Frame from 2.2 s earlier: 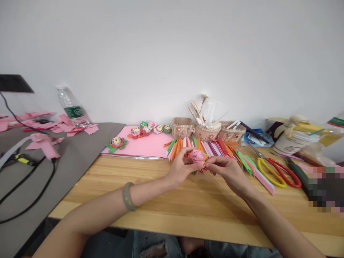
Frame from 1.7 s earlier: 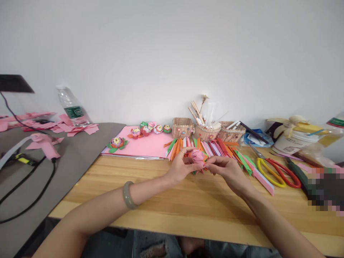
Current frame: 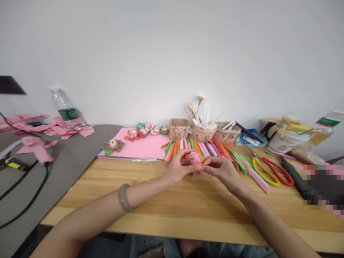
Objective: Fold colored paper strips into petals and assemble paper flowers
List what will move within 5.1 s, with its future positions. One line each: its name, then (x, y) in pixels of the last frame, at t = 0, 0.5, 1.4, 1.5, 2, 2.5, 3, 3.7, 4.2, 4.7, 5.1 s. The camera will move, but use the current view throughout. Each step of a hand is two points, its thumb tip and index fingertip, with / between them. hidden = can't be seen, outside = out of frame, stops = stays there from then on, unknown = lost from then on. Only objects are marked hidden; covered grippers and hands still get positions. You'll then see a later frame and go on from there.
left hand: (202, 168)/(195, 153) (202, 168)/(194, 153) (201, 167)/(194, 154) (201, 167)/(194, 154) (197, 161)/(191, 151) (198, 163)/(192, 153) (198, 161)/(190, 150) (199, 166)/(192, 150) (197, 163)/(194, 151) stops
right hand: (199, 166)/(202, 171) (198, 165)/(201, 170) (198, 165)/(200, 170) (198, 166)/(201, 171) (202, 160)/(202, 160) (202, 162)/(200, 163) (205, 164)/(199, 161) (206, 159)/(203, 161) (200, 162)/(200, 168) (200, 162)/(200, 166) (201, 160)/(198, 165)

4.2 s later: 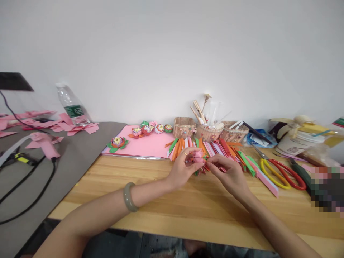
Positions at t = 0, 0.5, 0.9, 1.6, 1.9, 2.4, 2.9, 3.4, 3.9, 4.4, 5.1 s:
left hand: (204, 164)/(201, 151) (204, 162)/(201, 151) (203, 161)/(199, 150) (204, 163)/(200, 152) (205, 164)/(201, 152) (205, 164)/(201, 153) (206, 166)/(201, 154) (205, 165)/(201, 153) (203, 160)/(199, 147) (202, 160)/(201, 147) (199, 155)/(196, 145)
right hand: (206, 162)/(207, 168) (207, 162)/(206, 166) (208, 161)/(204, 165) (207, 162)/(206, 167) (206, 162)/(206, 168) (206, 164)/(205, 169) (204, 165)/(206, 170) (204, 164)/(205, 170) (204, 164)/(206, 170) (205, 165)/(205, 167) (210, 166)/(204, 159)

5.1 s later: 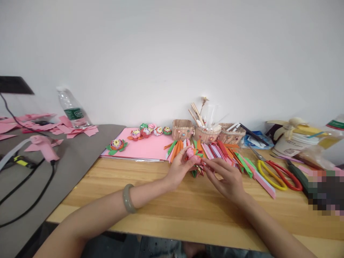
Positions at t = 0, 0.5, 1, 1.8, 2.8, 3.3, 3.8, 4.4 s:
pink paper flower bud: (194, 157) (196, 157) (199, 159) (199, 161) stops
left hand: (197, 156)/(194, 146) (200, 161)/(195, 146) (200, 162)/(200, 148) (200, 163)/(202, 151) stops
right hand: (208, 167)/(201, 160) (212, 165)/(205, 159) (209, 162)/(206, 164) (207, 162)/(205, 163) (206, 164)/(205, 169) stops

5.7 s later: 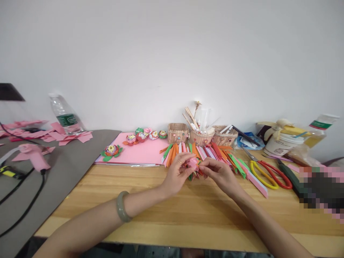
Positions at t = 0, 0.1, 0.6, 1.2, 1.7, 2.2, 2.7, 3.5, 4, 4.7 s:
left hand: (195, 167)/(197, 156) (195, 168)/(197, 157) (195, 169)/(197, 156) (195, 169)/(198, 157) (195, 170)/(196, 153) (195, 168)/(193, 153) (196, 170)/(194, 154) (195, 167)/(188, 157) stops
right hand: (198, 167)/(198, 173) (198, 167)/(199, 173) (200, 167)/(202, 175) (200, 169)/(199, 174) (199, 170)/(200, 176) (199, 168)/(197, 174) (197, 169)/(199, 175) (198, 166)/(195, 167) (197, 164)/(197, 169) (206, 169)/(198, 164)

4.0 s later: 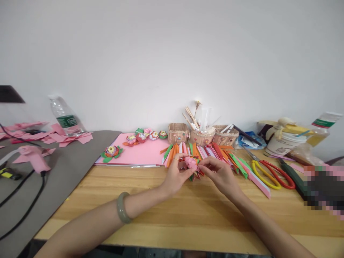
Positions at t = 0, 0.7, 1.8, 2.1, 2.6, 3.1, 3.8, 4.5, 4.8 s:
left hand: (197, 168)/(189, 157) (196, 166)/(190, 157) (188, 161)/(193, 154) (192, 164)/(192, 154) (196, 171)/(192, 156) (194, 173)/(197, 157) (199, 173)/(196, 153) (196, 171)/(196, 153) (195, 171)/(197, 155)
right hand: (198, 165)/(199, 170) (207, 169)/(199, 165) (202, 166)/(200, 171) (205, 164)/(201, 167) (203, 165)/(200, 167) (202, 165)/(202, 171) (201, 166)/(199, 170) stops

